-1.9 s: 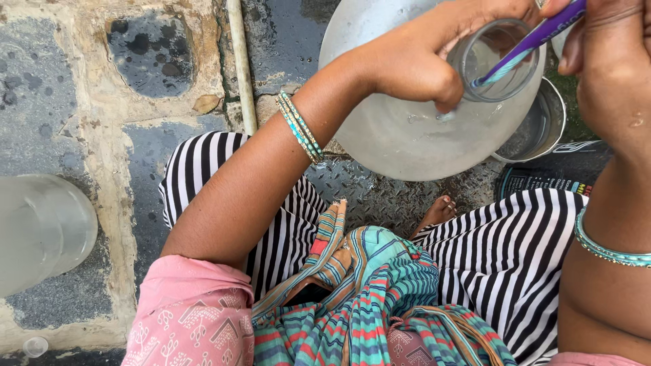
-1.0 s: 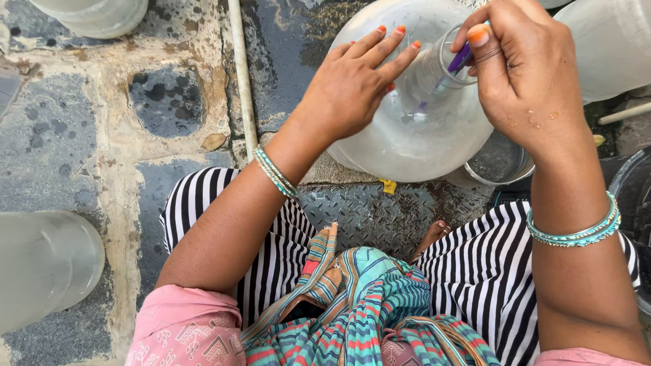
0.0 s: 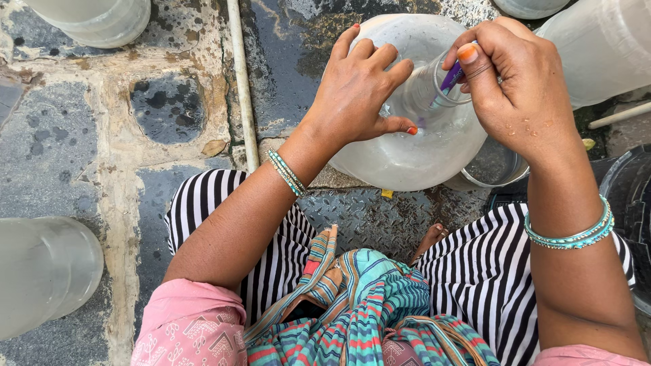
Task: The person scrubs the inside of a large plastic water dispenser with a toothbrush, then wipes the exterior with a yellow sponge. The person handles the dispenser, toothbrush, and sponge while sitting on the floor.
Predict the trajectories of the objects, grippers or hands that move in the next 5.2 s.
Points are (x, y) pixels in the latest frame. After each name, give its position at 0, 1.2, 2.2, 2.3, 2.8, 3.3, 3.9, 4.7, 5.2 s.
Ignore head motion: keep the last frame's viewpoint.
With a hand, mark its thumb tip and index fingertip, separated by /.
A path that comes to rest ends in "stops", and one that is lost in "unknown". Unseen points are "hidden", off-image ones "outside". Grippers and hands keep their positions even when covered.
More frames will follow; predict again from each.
large translucent water dispenser with blue tap: (405, 105) (398, 111) (401, 111) (400, 111) (396, 112) (394, 114) (396, 118) stops
purple and teal toothbrush: (448, 85) (471, 71) (531, 69) (486, 69) (540, 83) (538, 93) (480, 104) (443, 88) (469, 85)
left hand: (409, 137)/(405, 67) (405, 144)/(438, 42) (423, 136)/(451, 41) (419, 134)/(445, 37) (421, 121)/(450, 44) (430, 126)/(443, 62) (427, 121)/(439, 66) (436, 131)/(442, 83) (436, 126)/(444, 71)
right hand: (457, 43)/(453, 62) (539, 26)/(509, 54) (627, 55)/(577, 49) (548, 47)/(518, 50) (633, 47)/(567, 54) (590, 88)/(556, 87) (509, 87)/(492, 89) (466, 53)/(452, 66) (502, 41)/(482, 63)

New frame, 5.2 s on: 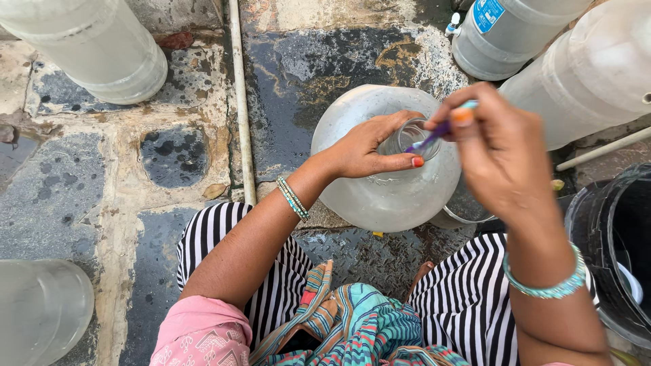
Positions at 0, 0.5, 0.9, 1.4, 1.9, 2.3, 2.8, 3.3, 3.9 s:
large translucent water dispenser with blue tap: (387, 159) (380, 155) (374, 155) (382, 159) (377, 160) (381, 170) (381, 167) stops
purple and teal toothbrush: (437, 133) (411, 124) (413, 127) (412, 145) (417, 132) (418, 158) (410, 148) (451, 147) (446, 154)
left hand: (417, 165)/(423, 121) (420, 158)/(412, 108) (407, 175)/(421, 111) (417, 185)/(425, 113) (417, 176)/(419, 109) (405, 196)/(429, 143) (408, 188)/(427, 137) (412, 185)/(425, 137) (410, 182)/(422, 136)
right hand: (457, 104)/(446, 118) (424, 98)/(416, 107) (431, 100)/(420, 111) (419, 125)/(420, 128) (432, 111)/(420, 122) (425, 141)/(423, 141) (415, 132)/(414, 134) (479, 127)/(466, 132) (467, 135)/(455, 137)

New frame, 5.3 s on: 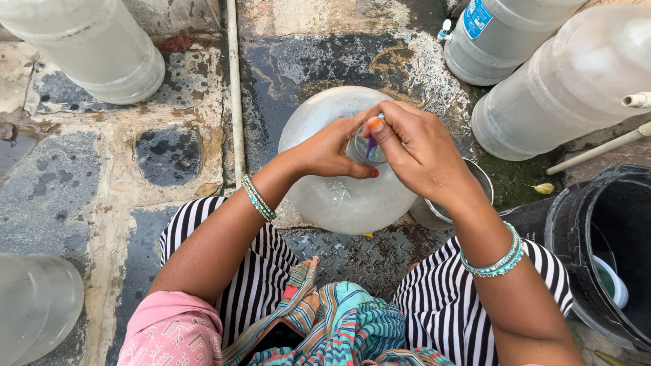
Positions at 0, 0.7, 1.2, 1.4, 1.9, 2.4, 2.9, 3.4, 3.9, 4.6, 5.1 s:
purple and teal toothbrush: (372, 142) (375, 149) (367, 144) (375, 140) (366, 142) (385, 141) (372, 148) (406, 156) (374, 146) (392, 142) (374, 144)
left hand: (372, 178)/(389, 106) (369, 184)/(386, 128) (364, 183)/(381, 131) (364, 181)/(380, 133) (365, 179)/(380, 133) (388, 178)/(381, 122) (368, 189)/(383, 128) (365, 178)/(381, 127) (361, 184)/(379, 134) (356, 183)/(382, 139) (387, 176)/(383, 117)
right hand: (369, 121)/(373, 130) (377, 127)/(376, 134) (374, 116)/(376, 128) (383, 115)/(384, 128) (369, 106)/(372, 121) (395, 120)/(397, 134) (382, 127)/(379, 137) (437, 124)/(423, 136) (380, 119)/(377, 130) (408, 121)/(401, 131) (373, 126)/(376, 133)

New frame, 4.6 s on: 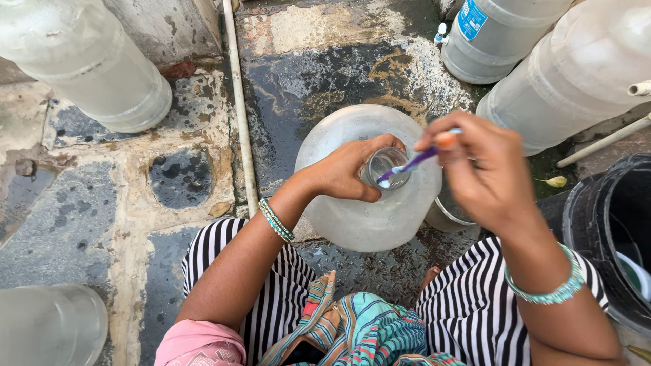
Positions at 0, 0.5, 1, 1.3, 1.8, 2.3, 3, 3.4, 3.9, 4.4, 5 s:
purple and teal toothbrush: (417, 160) (395, 160) (395, 164) (428, 167) (448, 168) (448, 172) (409, 175) (437, 174) (400, 177) stops
left hand: (376, 198)/(400, 153) (407, 188)/(398, 131) (390, 198)/(413, 137) (388, 199)/(412, 156) (385, 197)/(413, 151) (392, 202)/(415, 150) (386, 201)/(407, 151) (383, 202)/(408, 155) (382, 204)/(407, 161) stops
right hand: (433, 139)/(425, 148) (394, 143)/(395, 148) (398, 139)/(398, 146) (437, 147)/(434, 156) (472, 145)/(459, 160) (468, 160)/(457, 171) (428, 158)/(428, 167) (456, 154)/(450, 165) (411, 156)/(413, 167) (409, 159)/(415, 169) (397, 155)/(406, 167)

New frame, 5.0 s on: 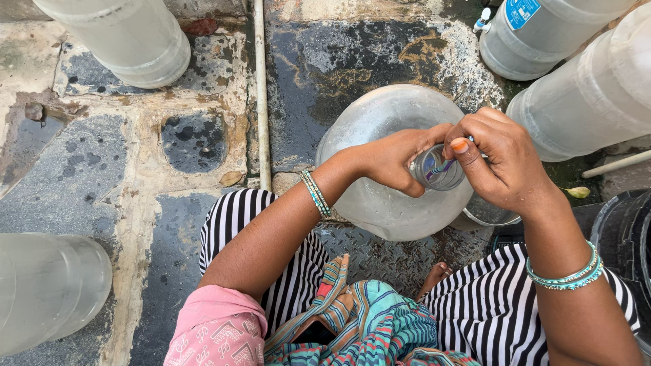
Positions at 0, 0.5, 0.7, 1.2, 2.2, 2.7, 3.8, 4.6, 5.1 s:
large translucent water dispenser with blue tap: (395, 163) (395, 162) (396, 162) (395, 160) (396, 148) (403, 150) (393, 147) stops
purple and teal toothbrush: (447, 163) (446, 162) (442, 164) (446, 150) (453, 124) (449, 140) (446, 128) (501, 146) (491, 137)
left hand: (419, 194)/(455, 150) (419, 194)/(457, 147) (419, 193)/(455, 146) (418, 191)/(450, 149) (419, 170)/(450, 119) (423, 178)/(452, 123) (418, 169)/(438, 118) (404, 177)/(441, 138) (432, 168)/(433, 96)
right hand: (451, 142)/(453, 156) (448, 145)/(457, 151) (443, 147)/(454, 147) (427, 173)/(438, 162) (497, 101)/(468, 111) (459, 110)/(452, 128) (481, 95)/(455, 113) (548, 120)/(516, 139) (531, 113)/(502, 128)

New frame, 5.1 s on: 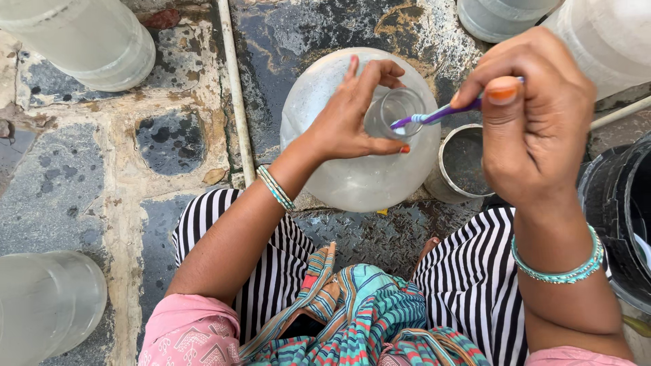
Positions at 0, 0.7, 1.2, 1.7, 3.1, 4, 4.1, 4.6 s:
large translucent water dispenser with blue tap: (361, 129) (375, 126) (382, 127) (386, 120) (371, 133) (377, 132) stops
purple and teal toothbrush: (446, 111) (405, 116) (418, 113) (423, 100) (412, 118) (412, 129) (397, 131) hidden
left hand: (404, 148)/(396, 70) (387, 152)/(407, 87) (397, 151)/(424, 89) (401, 151)/(412, 73) (381, 163)/(410, 103) (376, 161)/(418, 122) stops
right hand: (480, 79)/(460, 99) (412, 78)/(409, 96) (437, 77)/(437, 100) (437, 59)/(431, 83) (428, 78)/(419, 103) (428, 112)/(436, 119) (400, 117)/(413, 119) (393, 142)/(407, 130)

